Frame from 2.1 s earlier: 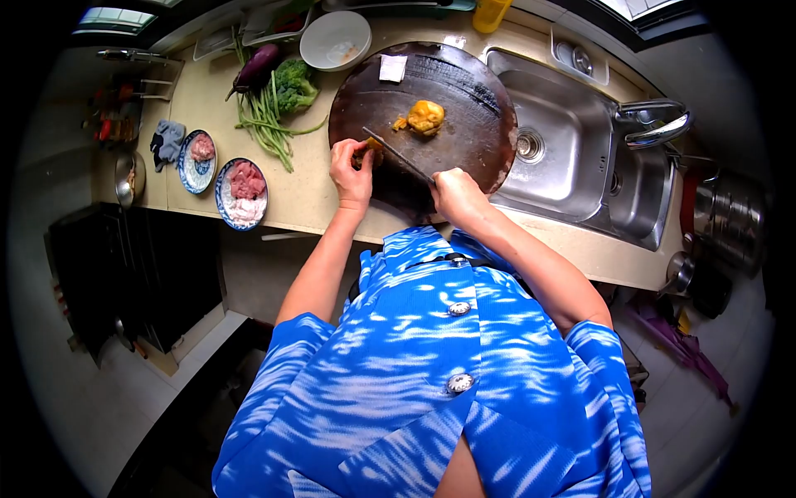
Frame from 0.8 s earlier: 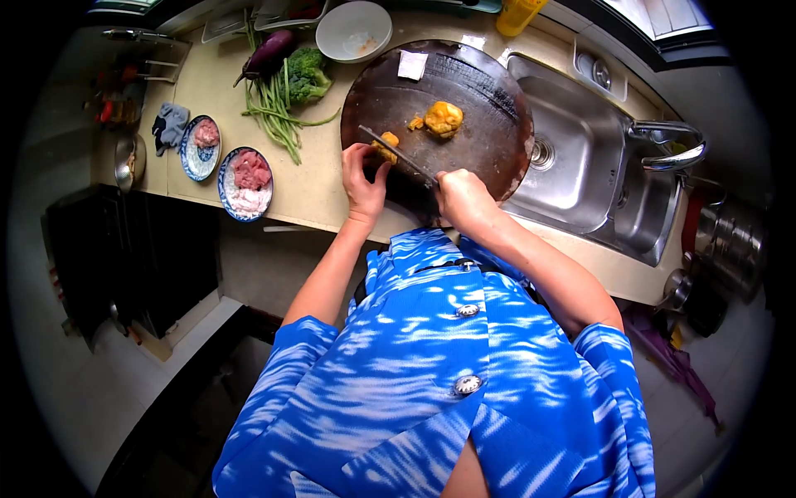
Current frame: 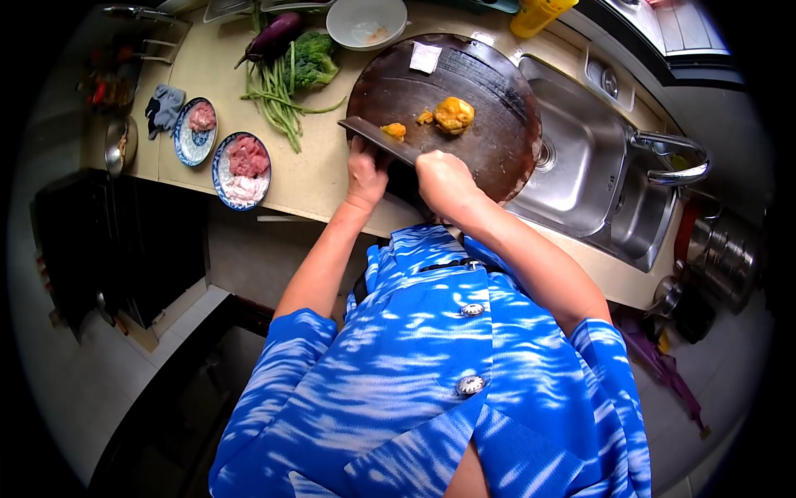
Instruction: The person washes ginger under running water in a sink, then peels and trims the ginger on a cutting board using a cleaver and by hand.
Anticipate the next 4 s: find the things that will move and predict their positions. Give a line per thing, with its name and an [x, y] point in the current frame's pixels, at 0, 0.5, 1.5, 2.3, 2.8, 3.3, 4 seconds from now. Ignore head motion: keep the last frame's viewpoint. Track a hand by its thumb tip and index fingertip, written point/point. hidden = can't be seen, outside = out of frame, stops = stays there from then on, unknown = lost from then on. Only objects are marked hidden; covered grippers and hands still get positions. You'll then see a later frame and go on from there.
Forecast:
steel cleaver: [382, 141] [416, 153] [477, 179] [481, 180] [488, 170] [497, 121] [499, 116]
small ginger piece: [394, 129] [394, 129] [414, 131] [436, 154] [435, 153] [440, 164] [433, 162]
left hand: [388, 152]/[387, 136] [385, 157]/[387, 138] [400, 123]/[397, 107] [428, 162]/[427, 153] [430, 152]/[434, 143] [433, 161]/[429, 158] [423, 160]/[424, 167]

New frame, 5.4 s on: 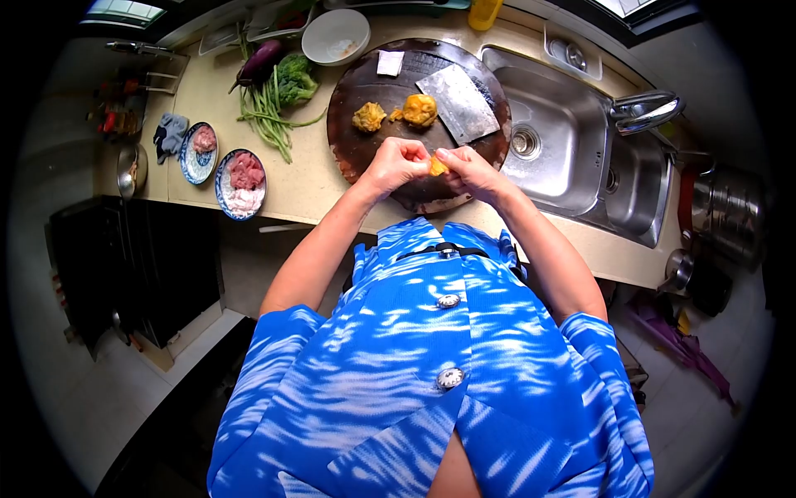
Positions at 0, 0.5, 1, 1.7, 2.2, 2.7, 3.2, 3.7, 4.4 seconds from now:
left hand: [430, 165]/[428, 168] [434, 178]/[431, 181] [428, 164]/[425, 166] [430, 165]/[425, 168] [430, 167]/[425, 169] [439, 158]/[438, 152] stops
right hand: [437, 149]/[444, 170] [445, 159]/[462, 183] [434, 162]/[441, 176] [433, 165]/[435, 163] [441, 165]/[437, 150] [438, 162]/[442, 146] [440, 167]/[441, 151] [445, 160]/[442, 144] [443, 159]/[436, 144]

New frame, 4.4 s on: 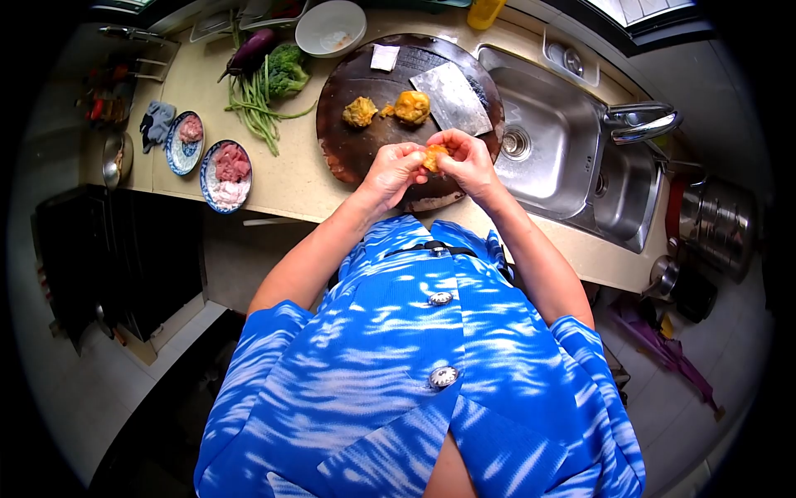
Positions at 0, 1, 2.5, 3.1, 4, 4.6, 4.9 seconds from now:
left hand: [424, 154]/[431, 154] [433, 154]/[434, 148] [435, 147]/[434, 138] [435, 153]/[432, 149] [436, 148]/[438, 145] [433, 152]/[431, 157] [422, 145]/[428, 148]

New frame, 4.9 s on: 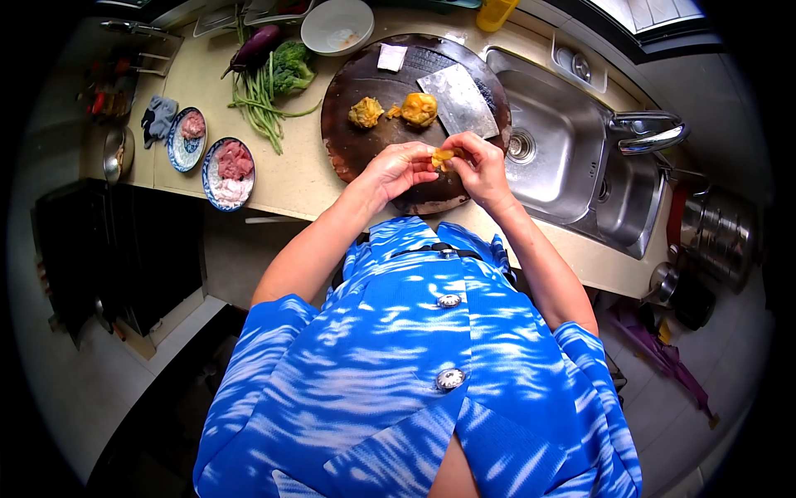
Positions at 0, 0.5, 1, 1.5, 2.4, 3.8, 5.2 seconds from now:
small ginger piece: [442, 157] [443, 157] [449, 147] [448, 153] [449, 151] [460, 152] [410, 138]
left hand: [430, 148]/[436, 152] [432, 151]/[437, 152] [435, 145]/[442, 143] [443, 156]/[441, 150] [430, 139]/[434, 139] [441, 151]/[446, 152] [395, 116]/[395, 107]
right hand: [453, 160]/[448, 148] [451, 158]/[448, 147] [452, 149]/[453, 137] [456, 154]/[451, 144] [459, 149]/[452, 146] [469, 144]/[462, 146] [434, 116]/[410, 95]

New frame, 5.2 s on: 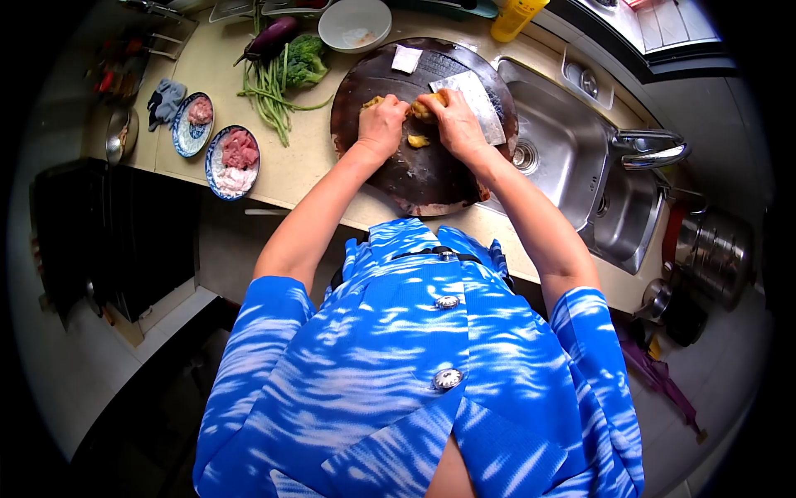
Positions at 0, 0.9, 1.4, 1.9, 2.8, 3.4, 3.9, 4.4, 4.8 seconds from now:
large yellow ginger chunk: [427, 108] [455, 129] [444, 144] [435, 157] [427, 165] stops
left hand: [404, 117]/[406, 108] [420, 122]/[430, 118] [437, 152]/[442, 136] [431, 146]/[427, 158] [428, 159]/[426, 163] [423, 160]/[419, 160] [425, 158]/[414, 161] [425, 159]/[413, 157] [418, 153]/[409, 162]
right hand: [443, 120]/[422, 98] [474, 127]/[453, 130] [464, 133]/[443, 152] [448, 145]/[437, 155] [442, 161]/[441, 168] [437, 165]/[431, 169] [439, 162]/[441, 159] [441, 166]/[441, 164] [446, 160]/[439, 158]

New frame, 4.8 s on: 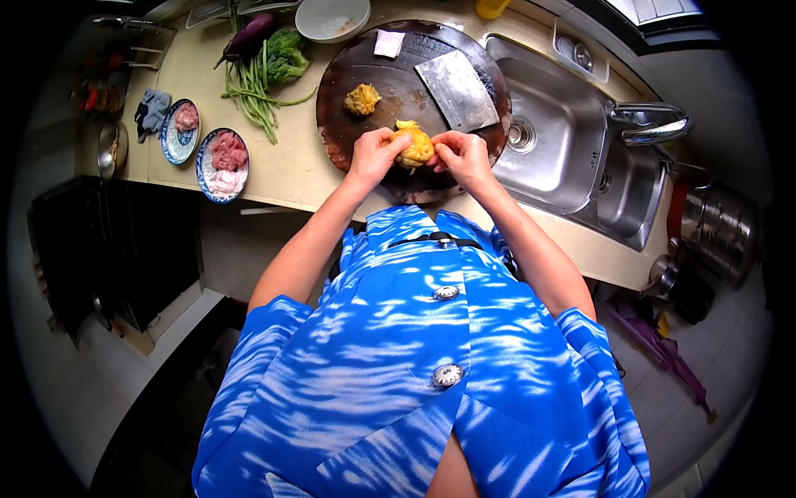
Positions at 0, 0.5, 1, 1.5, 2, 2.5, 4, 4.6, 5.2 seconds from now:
large yellow ginger chunk: [414, 148] [415, 146] [411, 148] [416, 146] [412, 146] [410, 153] [410, 144] [398, 132] [401, 133]
left hand: [407, 139]/[399, 149] [418, 141]/[404, 143] [413, 142]/[398, 146] [421, 141]/[404, 144] [418, 140]/[400, 141] [415, 148]/[401, 149] [415, 146]/[412, 132] [396, 128]/[394, 123] [412, 133]/[395, 125]
right hand: [437, 144]/[430, 143] [429, 153]/[431, 143] [426, 152]/[424, 148] [429, 150]/[429, 147] [433, 148]/[428, 145] [434, 149]/[429, 149] [442, 142]/[440, 148] [443, 115]/[444, 118] [419, 128]/[423, 127]

